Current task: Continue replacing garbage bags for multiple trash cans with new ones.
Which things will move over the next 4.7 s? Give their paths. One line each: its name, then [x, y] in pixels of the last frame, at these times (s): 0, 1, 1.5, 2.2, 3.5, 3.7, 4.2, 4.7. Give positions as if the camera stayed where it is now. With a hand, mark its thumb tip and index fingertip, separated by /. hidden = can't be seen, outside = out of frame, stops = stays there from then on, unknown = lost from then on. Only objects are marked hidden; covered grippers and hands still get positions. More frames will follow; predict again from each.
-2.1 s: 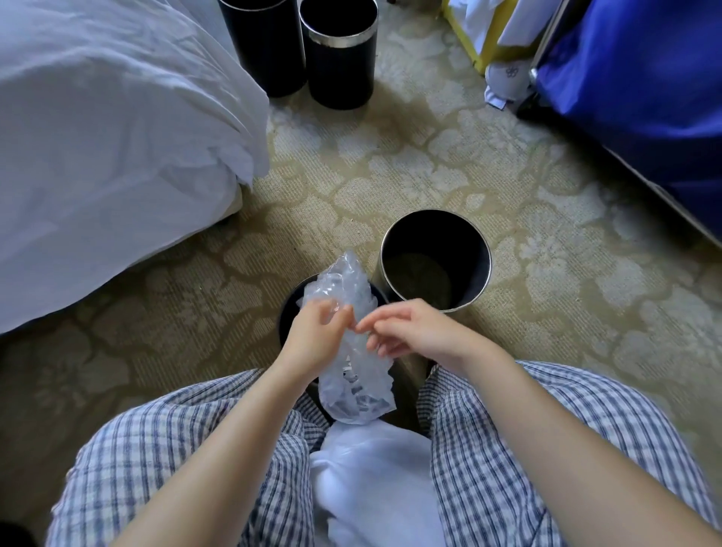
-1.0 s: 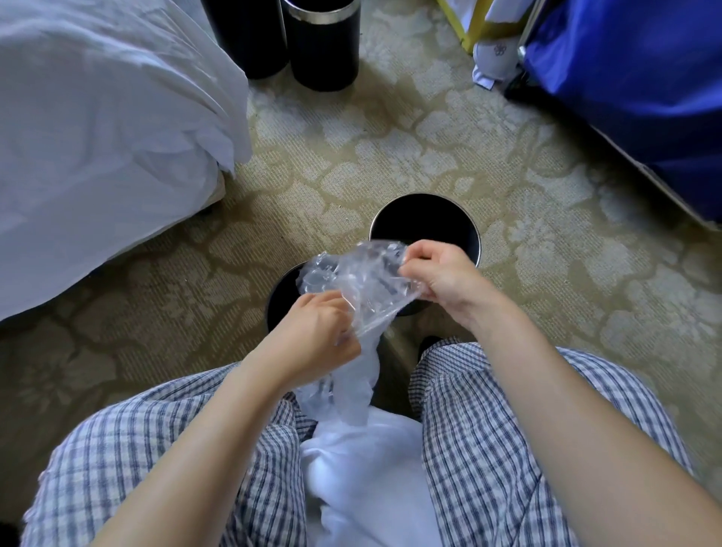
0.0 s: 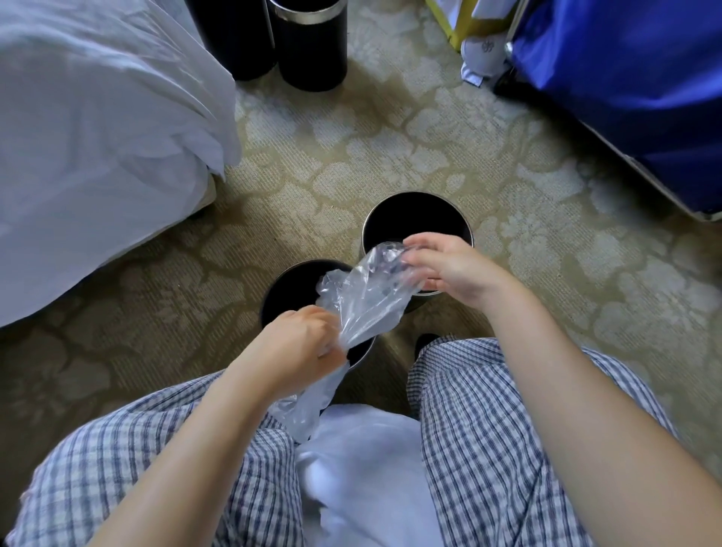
clear plastic garbage bag with white trash: [350, 316] [332, 331] [338, 316] [351, 320] [343, 301] [354, 296] [343, 320] [355, 294]
left hand: [335, 348]/[313, 352] [319, 315]/[313, 326] [300, 271]/[281, 300] [323, 300]/[283, 318] [323, 237]/[330, 247] [334, 294]/[330, 262] [349, 252]/[354, 235] [379, 305]/[382, 288]
right hand: [402, 258]/[393, 248] [362, 326]/[342, 275] [370, 258]/[370, 279] [391, 255]/[409, 274] [359, 265]/[364, 284] [367, 255]/[369, 258] [333, 308]/[333, 304] [354, 244]/[349, 230]

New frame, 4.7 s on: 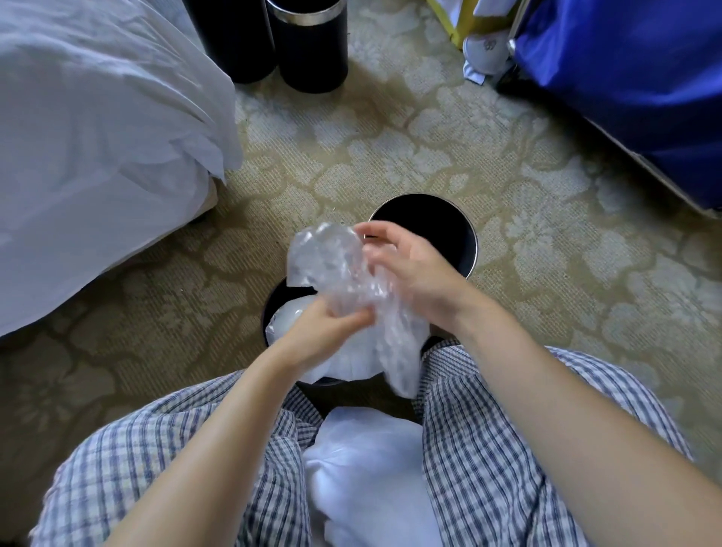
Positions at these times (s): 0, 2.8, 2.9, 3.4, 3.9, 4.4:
clear plastic garbage bag with white trash: [355, 302] [381, 311] [371, 299] [348, 290] [360, 292] [382, 325]
left hand: [380, 313]/[383, 296] [383, 313]/[380, 300] [357, 297]/[356, 297] [344, 264]/[363, 287] [361, 271]/[336, 267] [338, 267]/[338, 274]
right hand: [354, 251]/[349, 237] [357, 260]/[354, 259] [369, 250]/[358, 254] [319, 313]/[314, 290] [360, 274]/[343, 276] [349, 307]/[348, 308]

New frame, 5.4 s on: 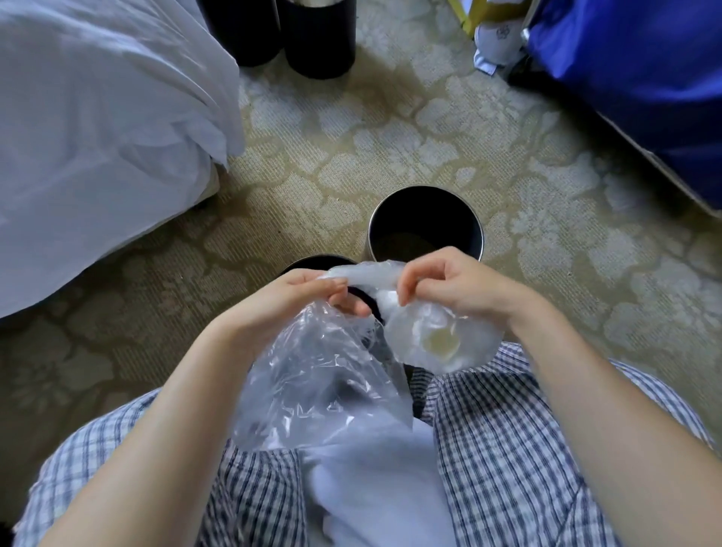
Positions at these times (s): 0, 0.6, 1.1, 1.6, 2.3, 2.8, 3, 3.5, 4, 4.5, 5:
clear plastic garbage bag with white trash: [395, 321] [367, 306] [383, 261] [382, 281] [334, 339] [354, 318] [347, 337] [356, 317] [362, 313] [359, 322] [370, 281]
left hand: [356, 285]/[340, 307] [388, 318]/[376, 323] [366, 312]/[350, 333] [374, 306]/[344, 309] [357, 284]/[362, 296] [377, 282]/[385, 280] [378, 301]/[376, 298] [364, 256]/[379, 259] [365, 259]/[380, 261] [372, 268]/[385, 286] [362, 272]/[382, 294]
right hand: [413, 292]/[397, 305] [367, 274]/[349, 291] [395, 254]/[394, 272] [370, 327]/[413, 351] [357, 305]/[358, 311] [375, 284]/[375, 287] [377, 284]/[350, 271] [378, 268]/[371, 280] [378, 259]/[368, 259] [372, 258]/[357, 257] [375, 258]/[374, 267]

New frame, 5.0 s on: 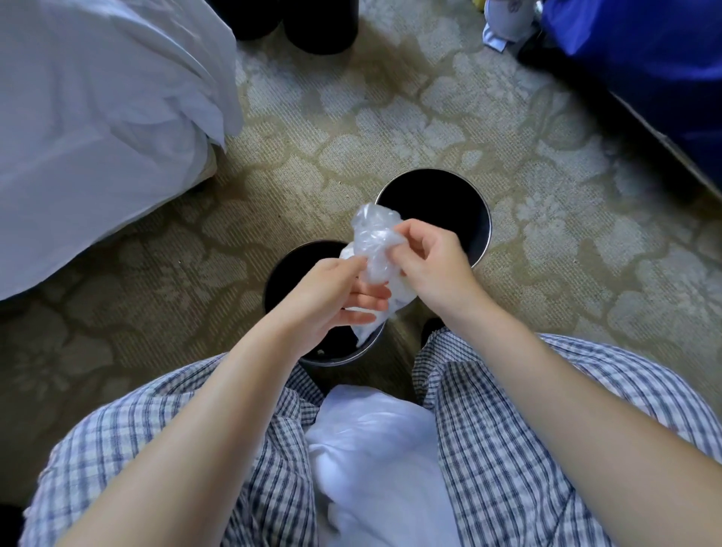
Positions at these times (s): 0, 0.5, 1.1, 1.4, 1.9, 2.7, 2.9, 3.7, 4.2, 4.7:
clear plastic garbage bag with white trash: [378, 268] [377, 248] [393, 313] [433, 309] [508, 349] outside outside hidden hidden hidden
left hand: [369, 258]/[390, 281] [373, 264]/[380, 282] [373, 263]/[374, 293] [343, 253]/[343, 281] [376, 296]/[358, 316] outside unknown
right hand: [384, 244]/[382, 254] [360, 256]/[376, 277] [376, 242]/[379, 268] [396, 261]/[413, 275] [481, 286]/[480, 274] outside unknown

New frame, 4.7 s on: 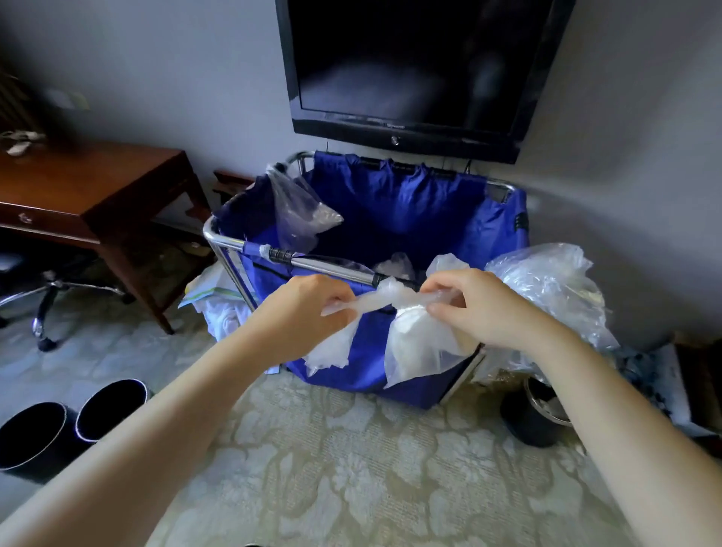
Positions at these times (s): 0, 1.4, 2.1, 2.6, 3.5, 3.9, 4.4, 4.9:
clear plastic garbage bag with white trash: [417, 333] [428, 278] hidden hidden hidden hidden hidden hidden
left hand: [354, 307]/[354, 308] [408, 259]/[403, 262] [424, 244]/[419, 251] [518, 331]/[510, 336] outside outside unknown
right hand: [425, 305]/[414, 301] [439, 265]/[432, 268] [448, 245]/[444, 249] [553, 350]/[553, 362] outside unknown

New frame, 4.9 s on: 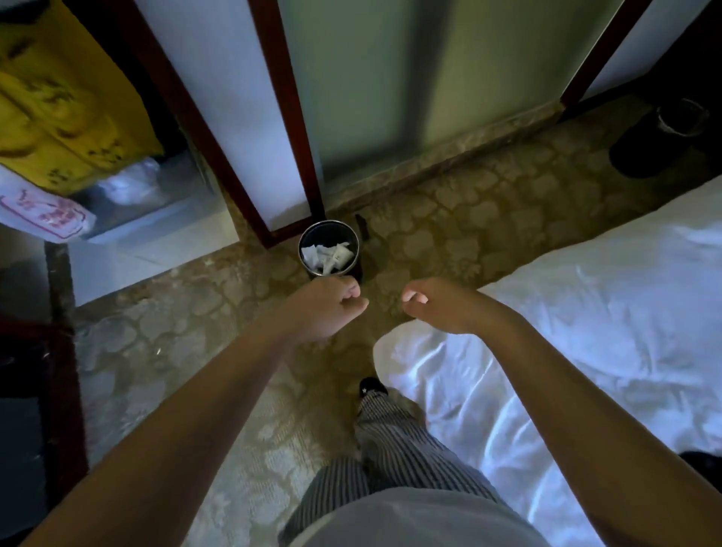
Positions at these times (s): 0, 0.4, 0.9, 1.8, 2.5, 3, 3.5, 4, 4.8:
left hand: [366, 298]/[360, 305] [383, 175]/[380, 184] [429, 88]/[428, 97] outside outside outside outside outside outside
right hand: [403, 303]/[403, 307] [410, 181]/[408, 189] [460, 92]/[458, 101] outside outside outside outside outside outside

